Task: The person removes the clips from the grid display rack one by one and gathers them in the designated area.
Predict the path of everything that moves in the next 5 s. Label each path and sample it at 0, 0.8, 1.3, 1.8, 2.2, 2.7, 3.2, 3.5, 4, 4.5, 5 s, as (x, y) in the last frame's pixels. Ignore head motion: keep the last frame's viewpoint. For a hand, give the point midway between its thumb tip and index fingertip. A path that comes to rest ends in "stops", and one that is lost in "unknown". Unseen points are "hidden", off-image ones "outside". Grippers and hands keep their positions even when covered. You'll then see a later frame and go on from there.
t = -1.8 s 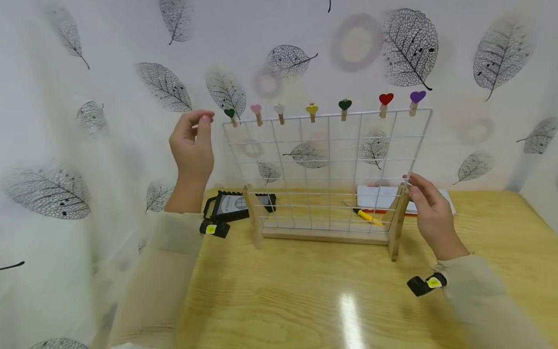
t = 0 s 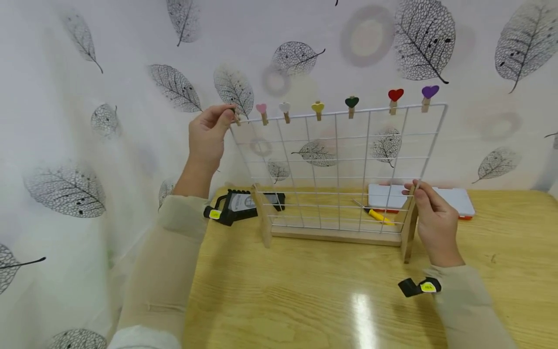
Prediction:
green heart clip: (236, 117) (253, 207) (272, 265) stops
pink heart clip: (262, 112) (262, 112) (262, 112) (262, 112) (262, 112) (262, 112) (262, 112) (263, 113) (264, 114) (262, 114) (251, 105)
left hand: (231, 107) (250, 205) (272, 259) (271, 261) (265, 238) (245, 163) (258, 102) (263, 105) (263, 108) (260, 107) (243, 94)

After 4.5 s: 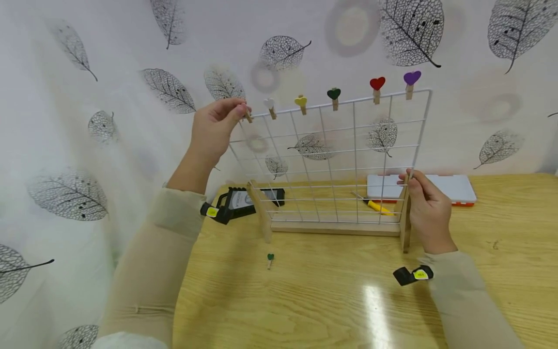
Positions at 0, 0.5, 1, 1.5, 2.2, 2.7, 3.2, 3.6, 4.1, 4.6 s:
pink heart clip: (247, 112) (233, 104) (264, 191) (287, 246) (285, 254) (284, 257) stops
left hand: (246, 105) (227, 93) (263, 183) (289, 244) (287, 250) (284, 251) (279, 200) (256, 122) (271, 100) (271, 103)

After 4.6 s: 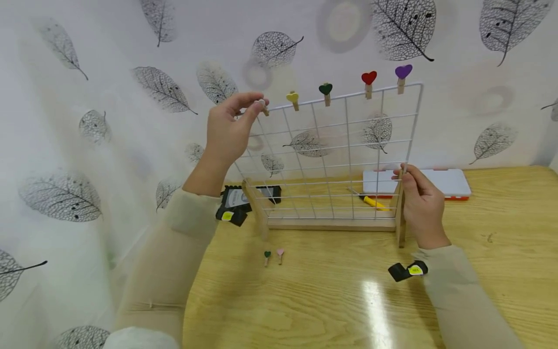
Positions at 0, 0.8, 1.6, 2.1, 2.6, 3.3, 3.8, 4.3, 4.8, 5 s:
white heart clip: (264, 107) (255, 99) (281, 220) (290, 247) (290, 251) stops
left hand: (264, 100) (254, 93) (282, 215) (292, 244) (292, 248) (292, 244) (295, 191) (284, 122) (294, 93) (296, 94)

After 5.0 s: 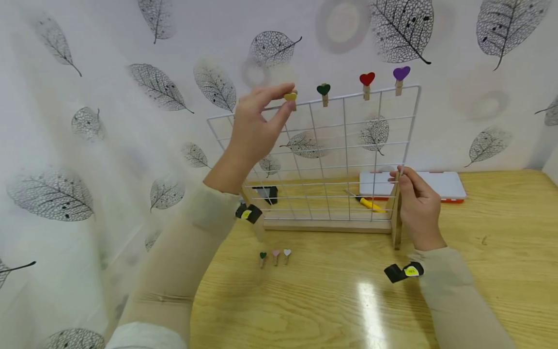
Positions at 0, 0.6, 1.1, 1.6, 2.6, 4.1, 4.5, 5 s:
yellow heart clip: (291, 100) (292, 103) (267, 101) (256, 181) (255, 277) (252, 280) stops
left hand: (295, 94) (294, 100) (266, 96) (256, 176) (257, 272) (278, 204) (302, 146) (326, 82)

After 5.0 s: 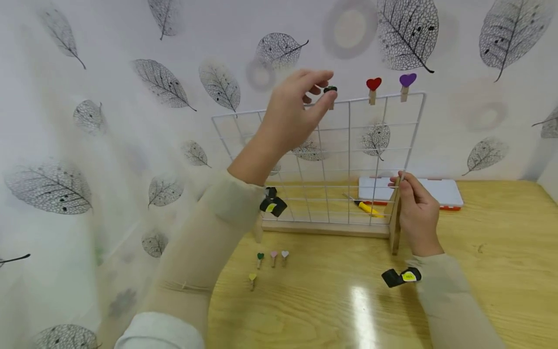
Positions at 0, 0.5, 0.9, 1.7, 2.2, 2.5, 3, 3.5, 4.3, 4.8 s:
green heart clip: (330, 95) (331, 96) (331, 97) (325, 88) (294, 148) (282, 207) (265, 268) (269, 277) (273, 280) (273, 280)
left hand: (334, 85) (334, 91) (334, 95) (325, 86) (295, 150) (284, 207) (269, 264) (271, 274) (278, 241) (309, 180)

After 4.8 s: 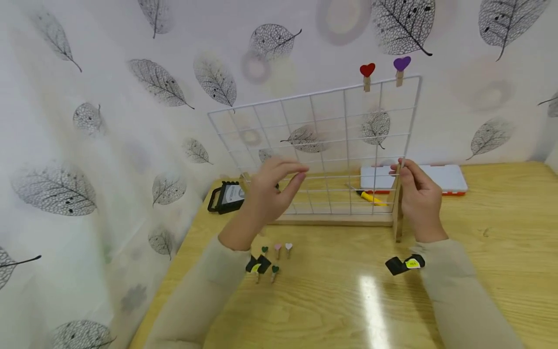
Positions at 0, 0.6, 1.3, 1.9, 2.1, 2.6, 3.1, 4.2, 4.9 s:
red heart clip: (367, 75) (367, 75) (369, 73) (368, 78) (364, 78) (325, 117) (298, 231) (290, 267) (295, 272)
left hand: (305, 173) (364, 69) (372, 62) (370, 72) (365, 71) (323, 113) (297, 227) (293, 267) (296, 247)

